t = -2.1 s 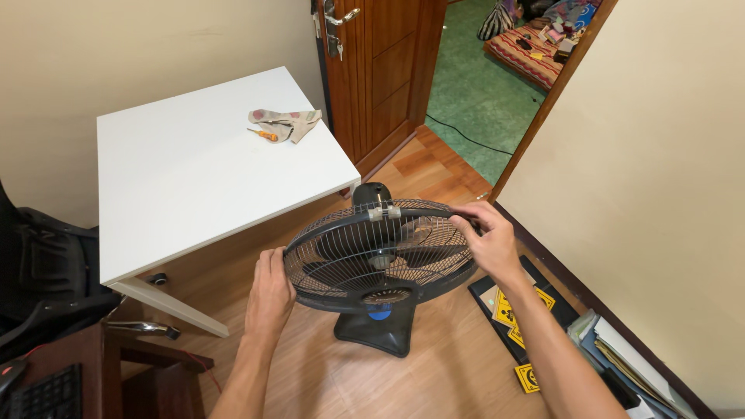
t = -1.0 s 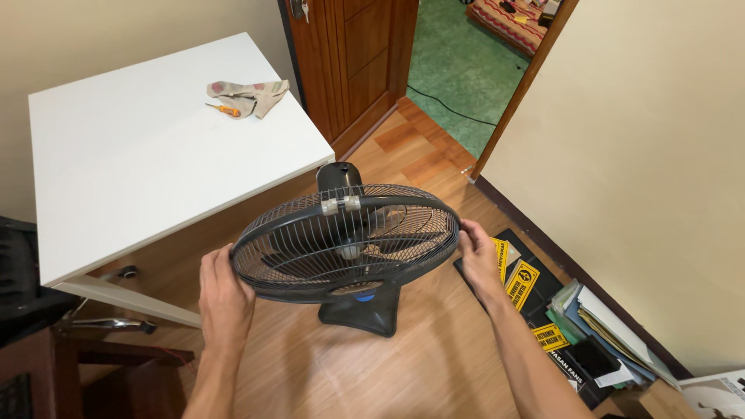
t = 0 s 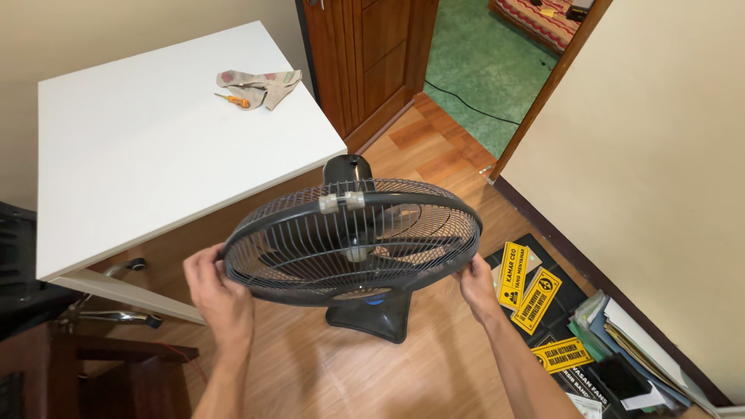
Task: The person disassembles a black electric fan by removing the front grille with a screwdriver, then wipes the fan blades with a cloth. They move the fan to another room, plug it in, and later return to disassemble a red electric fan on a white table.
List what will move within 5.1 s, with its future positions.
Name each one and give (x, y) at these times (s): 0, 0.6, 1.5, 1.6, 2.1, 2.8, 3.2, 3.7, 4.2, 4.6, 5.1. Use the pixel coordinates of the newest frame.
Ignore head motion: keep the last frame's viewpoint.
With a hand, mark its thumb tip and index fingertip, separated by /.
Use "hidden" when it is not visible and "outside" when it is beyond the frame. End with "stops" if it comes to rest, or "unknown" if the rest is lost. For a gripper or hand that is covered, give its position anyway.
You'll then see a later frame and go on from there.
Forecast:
black electric fan: (355, 250) (349, 247) (321, 220) (318, 215) (323, 217) (347, 209) (359, 196) (376, 189) (395, 187) (403, 191) (403, 191)
left hand: (218, 265)/(221, 244) (197, 265)/(223, 244) (398, 269)/(399, 258) (398, 265)/(398, 256) (395, 266)/(393, 259) (402, 279)/(387, 265) (379, 272)/(366, 259) (375, 267)/(363, 257) (367, 269)/(356, 258) (346, 263)/(346, 254) (325, 271)/(325, 260)
right hand: (459, 256)/(448, 247) (447, 267)/(440, 252) (451, 264)/(443, 253) (452, 262)/(444, 253) (441, 264)/(441, 248) (431, 268)/(428, 255) (406, 269)/(403, 258) (404, 261)/(398, 256) (403, 262)/(401, 251) (383, 279)/(387, 258) (397, 261)/(390, 252)

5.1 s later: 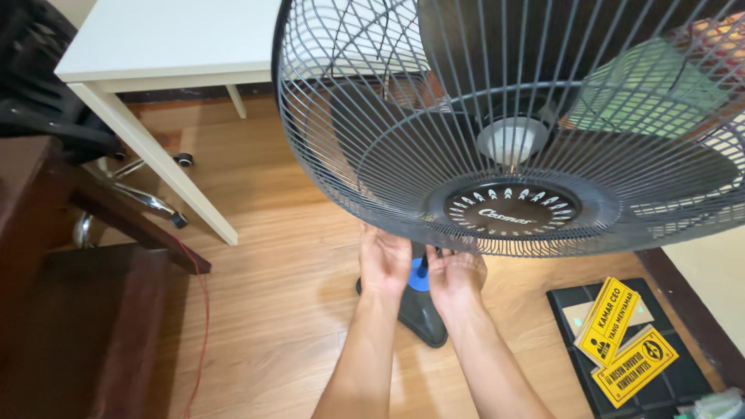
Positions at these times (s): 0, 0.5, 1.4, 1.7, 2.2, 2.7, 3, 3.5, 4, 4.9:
black electric fan: (510, 140) (513, 141) (488, 173) (442, 195) (421, 191) (415, 182) (415, 182) (405, 180) (440, 195) (390, 171)
left hand: (373, 216)/(377, 203) (369, 207)/(365, 189) (256, 167)/(277, 154) (235, 73)/(257, 69) (236, 85)/(255, 81) (239, 57)/(265, 22) (236, 47)/(266, 13) (209, 114)/(224, 88) (231, 130)/(249, 109) outside
right hand: (468, 237)/(462, 223) (468, 237)/(457, 225) (356, 254)/(349, 249) (278, 183)/(268, 150) outside outside outside outside outside outside

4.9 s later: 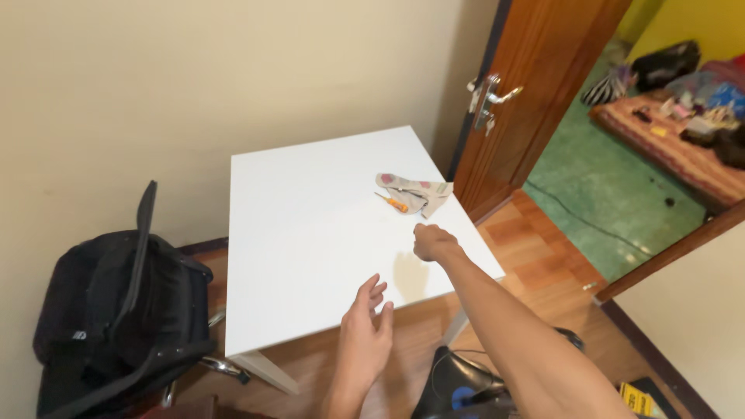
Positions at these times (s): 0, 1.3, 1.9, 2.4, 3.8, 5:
black electric fan: (495, 384) (495, 384) (495, 384) (523, 395) (503, 386) (502, 380)
orange-handled screwdriver: (393, 203) (376, 243) (481, 279) (647, 366) outside outside
left hand: (387, 305)/(376, 278) (390, 278)/(377, 256) (518, 360)/(494, 320) outside/(612, 418) (565, 414)/(587, 407) (565, 416)/(588, 407)
right hand: (418, 242)/(419, 235) (385, 219)/(394, 229) (532, 263)/(520, 271) (715, 400)/(681, 386) outside outside

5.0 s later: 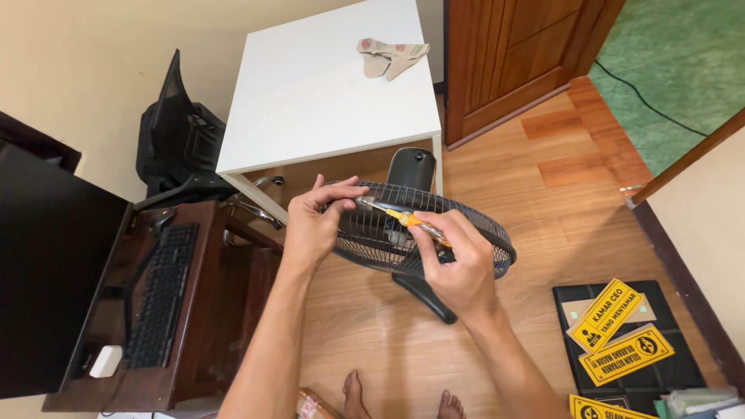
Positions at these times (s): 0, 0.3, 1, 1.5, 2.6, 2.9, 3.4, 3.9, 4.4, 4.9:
black electric fan: (405, 236) (402, 236) (403, 241) (407, 237) (430, 253) (422, 251) (422, 248) (423, 246) (429, 249) (429, 252)
orange-handled screwdriver: (406, 219) (407, 219) (415, 218) (429, 217) (435, 228) (410, 244) (364, 230) (368, 221) (378, 228) (369, 222)
left hand: (347, 201)/(361, 196) (345, 200)/(359, 197) (362, 206)/(369, 192) (363, 212)/(368, 189) (405, 203)/(419, 199) (425, 195)/(434, 206) (379, 210)/(413, 217) (390, 215)/(417, 222) (396, 221)/(422, 227) (399, 226)/(425, 231)
right hand: (412, 226)/(417, 214) (413, 231)/(415, 215) (427, 230)/(426, 213) (441, 213)/(448, 213) (428, 244)/(437, 249) (395, 242)/(413, 251) (349, 223)/(357, 236) (355, 213)/(360, 231) (366, 226)/(374, 233) (373, 206)/(368, 237)

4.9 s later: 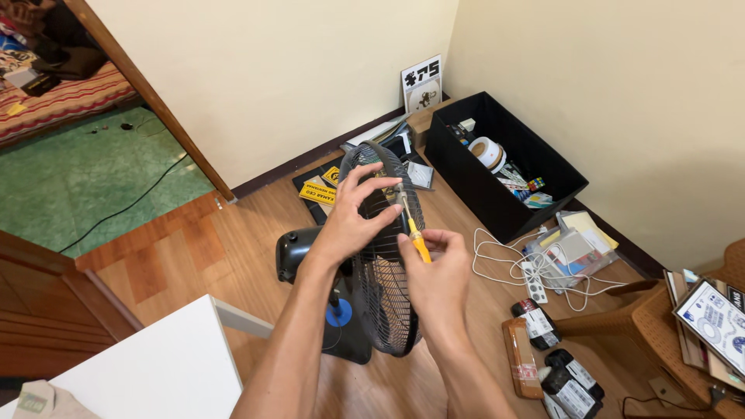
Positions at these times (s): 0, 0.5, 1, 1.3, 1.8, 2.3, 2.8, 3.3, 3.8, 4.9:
right hand: (401, 230)/(426, 233) (413, 236)/(428, 232) (425, 238)/(427, 240) (409, 233)/(428, 233) (415, 227)/(425, 231) (404, 227)/(423, 226) (396, 224)/(421, 220) (393, 226)/(415, 227) (391, 219)/(418, 224) (390, 227)/(411, 229)

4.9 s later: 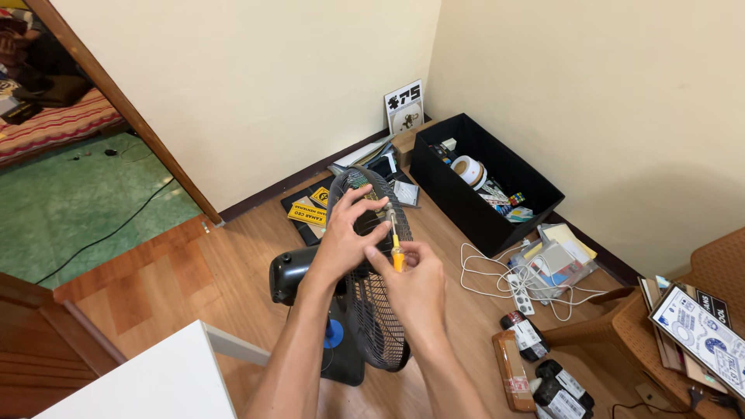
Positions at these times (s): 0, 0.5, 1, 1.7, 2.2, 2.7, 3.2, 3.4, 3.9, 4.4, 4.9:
left hand: (388, 229)/(384, 203) (388, 228)/(383, 203) (389, 230)/(384, 207) (387, 230)/(382, 206) (386, 229)/(380, 206) (386, 228)/(380, 206) (384, 228)/(380, 206) (383, 229)/(378, 209) (383, 228)/(379, 204) (387, 227)/(386, 203) (387, 204)/(393, 213)
right hand: (383, 248)/(403, 248) (402, 239)/(401, 250) (404, 237)/(398, 253) (392, 244)/(411, 245) (394, 242)/(409, 245) (400, 236)/(400, 248) (398, 235)/(393, 248) (399, 236)/(400, 247) (387, 244)/(398, 244) (396, 244)/(399, 243) (399, 242)/(398, 243)

